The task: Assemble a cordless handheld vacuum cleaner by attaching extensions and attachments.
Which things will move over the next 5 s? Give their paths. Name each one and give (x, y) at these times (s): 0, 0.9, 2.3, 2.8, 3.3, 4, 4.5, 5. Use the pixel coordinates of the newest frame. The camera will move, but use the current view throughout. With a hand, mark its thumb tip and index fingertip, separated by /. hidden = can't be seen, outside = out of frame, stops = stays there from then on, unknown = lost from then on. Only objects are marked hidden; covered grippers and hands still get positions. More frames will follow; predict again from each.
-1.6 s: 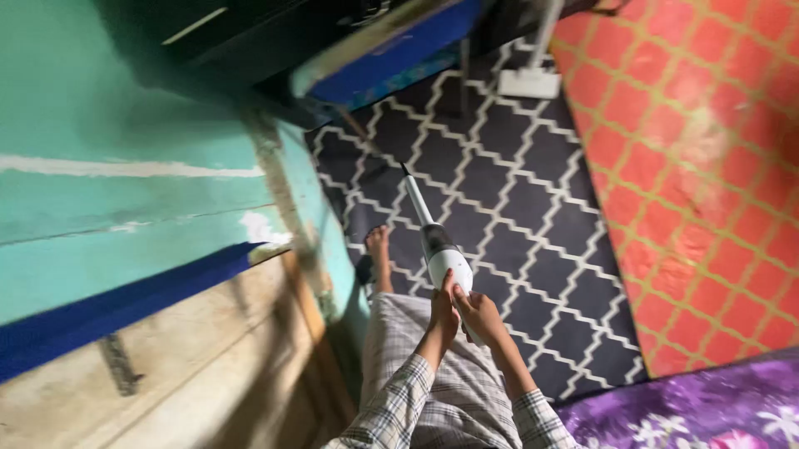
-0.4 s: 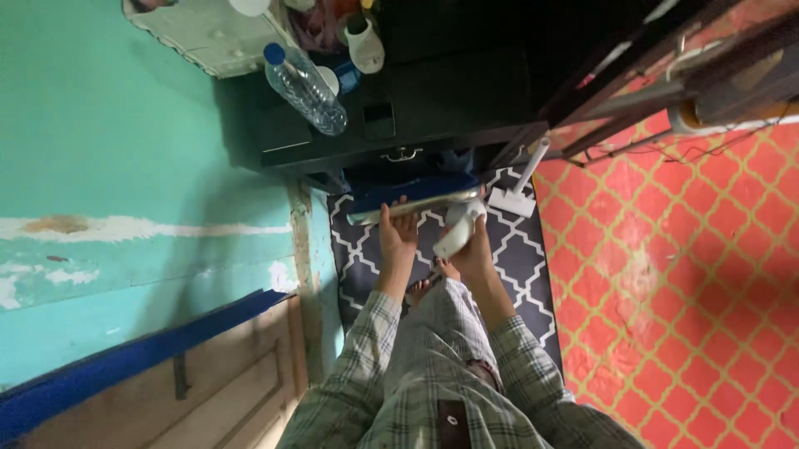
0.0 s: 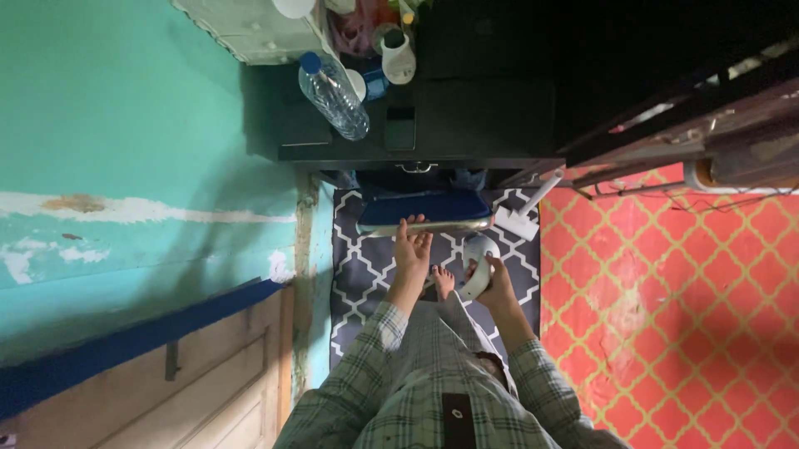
white handheld vacuum cleaner: (478, 259) (503, 252) (452, 252) (474, 263) (527, 315) (565, 266) (562, 239) (532, 184)
blue chair with chrome frame: (424, 212) (422, 212) (375, 249) (368, 249) stops
left hand: (400, 221)/(411, 217) (496, 250)/(499, 260) (340, 253)/(345, 260) (356, 268)/(360, 271) (510, 318)/(507, 330) (498, 235)/(498, 240) (493, 211)/(494, 212) (522, 235)/(520, 229)
right hand: (487, 254)/(473, 257) (511, 250)/(493, 251) (439, 255)/(434, 246) (462, 291)/(451, 289) (523, 351)/(519, 352) (585, 271)/(569, 269) (591, 243)/(602, 234) (523, 212)/(545, 195)

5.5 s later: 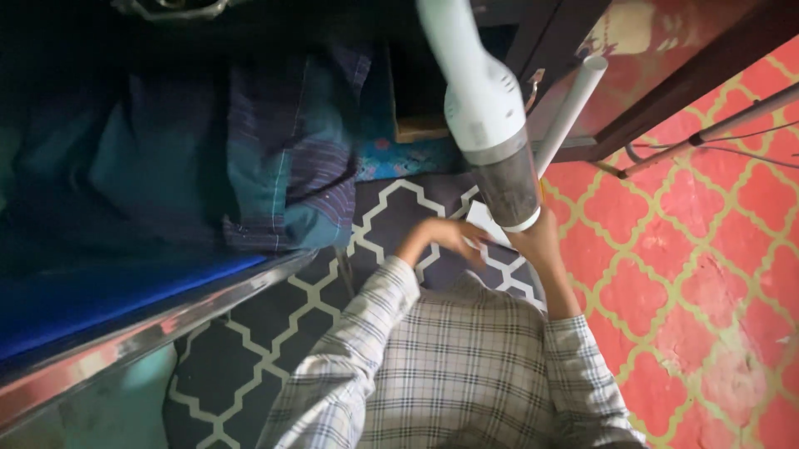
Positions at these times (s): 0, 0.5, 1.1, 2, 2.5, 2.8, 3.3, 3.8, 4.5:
white handheld vacuum cleaner: (489, 131) (472, 186) (487, 206) (496, 251) (523, 330) (528, 440) outside outside hidden
open cardboard box of attachments: (421, 97) (423, 93) (404, 115) (413, 214) (409, 342) outside outside outside outside
left hand: (477, 262)/(490, 240) (418, 144)/(414, 145) (394, 168)/(393, 163) (416, 314)/(417, 310) (405, 431)/(411, 422) outside outside unknown
right hand: (496, 220)/(514, 188) (487, 265)/(488, 265) (503, 287)/(506, 291) (505, 346)/(509, 352) outside outside outside outside unknown

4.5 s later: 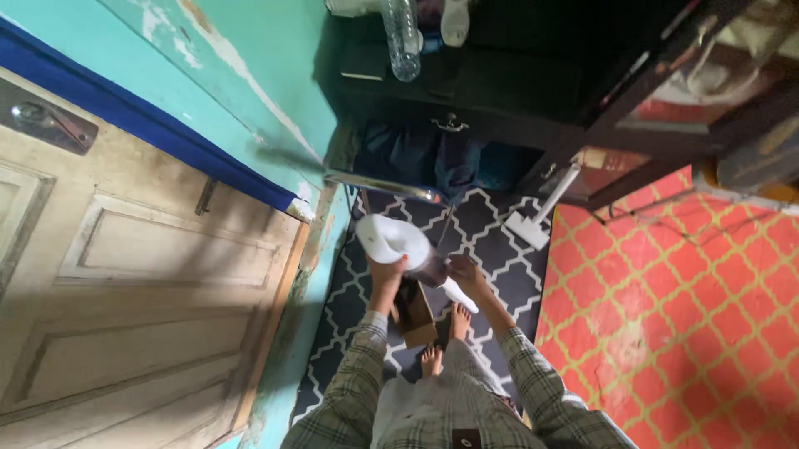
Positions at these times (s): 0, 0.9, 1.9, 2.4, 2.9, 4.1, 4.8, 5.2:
white handheld vacuum cleaner: (406, 249) (353, 213) (358, 165) (373, 134) (364, 110) (525, 267) (524, 235) (515, 230)
blue chair with chrome frame: (387, 183) (377, 193) (392, 160) (405, 126) (394, 105) (402, 122) stops
left hand: (406, 254)/(383, 235) (341, 198)/(330, 184) (360, 162)/(332, 143) (372, 125)/(349, 103) (376, 107)/(353, 85) (506, 236)/(494, 243) (529, 215)/(523, 220) (521, 217)/(516, 227)
right hand: (448, 277)/(450, 259) (419, 183)/(417, 189) (435, 139)/(431, 143) (451, 106)/(446, 112) (442, 80)/(425, 86) (538, 309)/(534, 309) (518, 252)/(517, 265) (511, 234)/(508, 252)

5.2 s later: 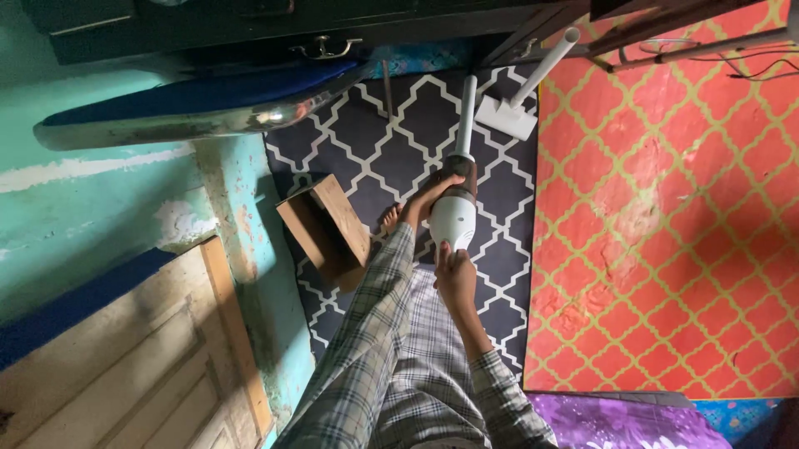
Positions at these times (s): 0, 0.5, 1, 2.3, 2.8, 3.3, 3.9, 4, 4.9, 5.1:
white handheld vacuum cleaner: (454, 210) (450, 186) (424, 207) (448, 228) (454, 208) (454, 193) (446, 196) (443, 198) (432, 182) (431, 165)
left hand: (463, 179)/(461, 184) (453, 153)/(462, 164) (438, 168)/(423, 164) (461, 220)/(443, 197) (466, 199)/(447, 177) (466, 184)/(447, 160) (458, 191)/(440, 168) (454, 191)/(437, 170) (439, 163)/(432, 150) (437, 146)/(429, 141)
right hand: (443, 242)/(445, 262) (437, 219)/(447, 237) (411, 239)/(425, 246) (436, 267)/(446, 276) (443, 245)/(454, 253) (441, 229)/(451, 240) (433, 234)/(444, 245) (431, 236)/(441, 247) (422, 222)/(433, 218) (422, 207)/(430, 208)

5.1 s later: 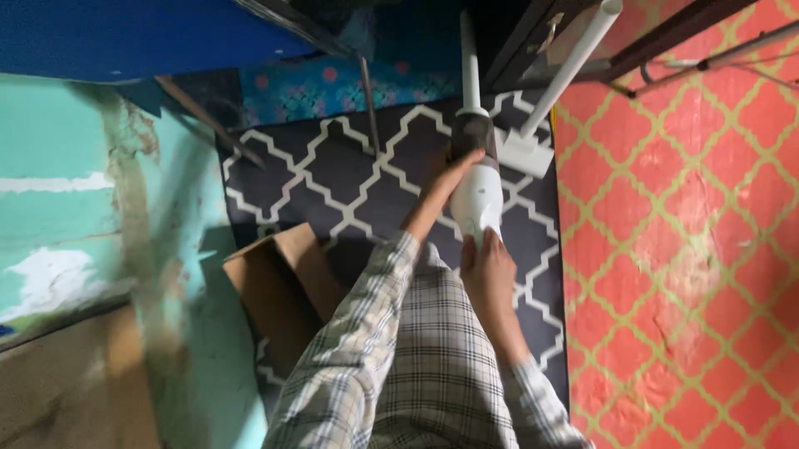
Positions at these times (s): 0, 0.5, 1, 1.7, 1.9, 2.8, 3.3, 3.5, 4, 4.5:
white handheld vacuum cleaner: (476, 181) (473, 168) (464, 120) (457, 109) (452, 108) (451, 97) (454, 124) (460, 154) (455, 138) (458, 114)
left hand: (481, 154)/(466, 153) (479, 133)/(462, 130) (476, 91)/(452, 88) (463, 83)/(451, 80) (456, 81)/(445, 79) (452, 64)/(429, 59) (454, 95)/(445, 90) (451, 132)/(448, 121) (446, 113)/(441, 100) (458, 87)/(451, 76)
right hand: (470, 242)/(482, 243) (462, 220)/(477, 224) (458, 170)/(470, 176) (450, 153)/(463, 154) (447, 149)/(459, 155) (447, 136)/(460, 135) (446, 162)/(458, 165) (453, 198)/(468, 192) (446, 182)/(462, 174) (452, 160)/(463, 155)

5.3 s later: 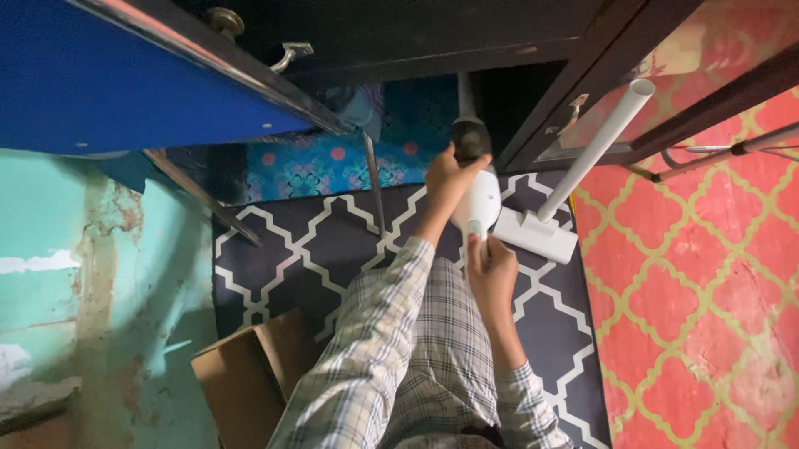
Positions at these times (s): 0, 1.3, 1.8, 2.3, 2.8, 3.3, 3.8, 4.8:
white handheld vacuum cleaner: (476, 187) (452, 195) (477, 227) (465, 215) (488, 240) (494, 249) (478, 250) (497, 285)
left hand: (490, 159)/(459, 148) (442, 168)/(441, 160) (470, 202)/(460, 185) (471, 191)/(455, 181) (487, 212)/(475, 194) (489, 219)/(486, 209) (471, 217)/(472, 216) (500, 243)/(491, 248)
right hand: (473, 235)/(474, 253) (442, 248)/(457, 242) (471, 282)/(485, 277) (460, 262)/(468, 264) (486, 298)/(498, 292) (497, 308)/(509, 301) (456, 348)/(487, 300) (485, 386)/(500, 336)

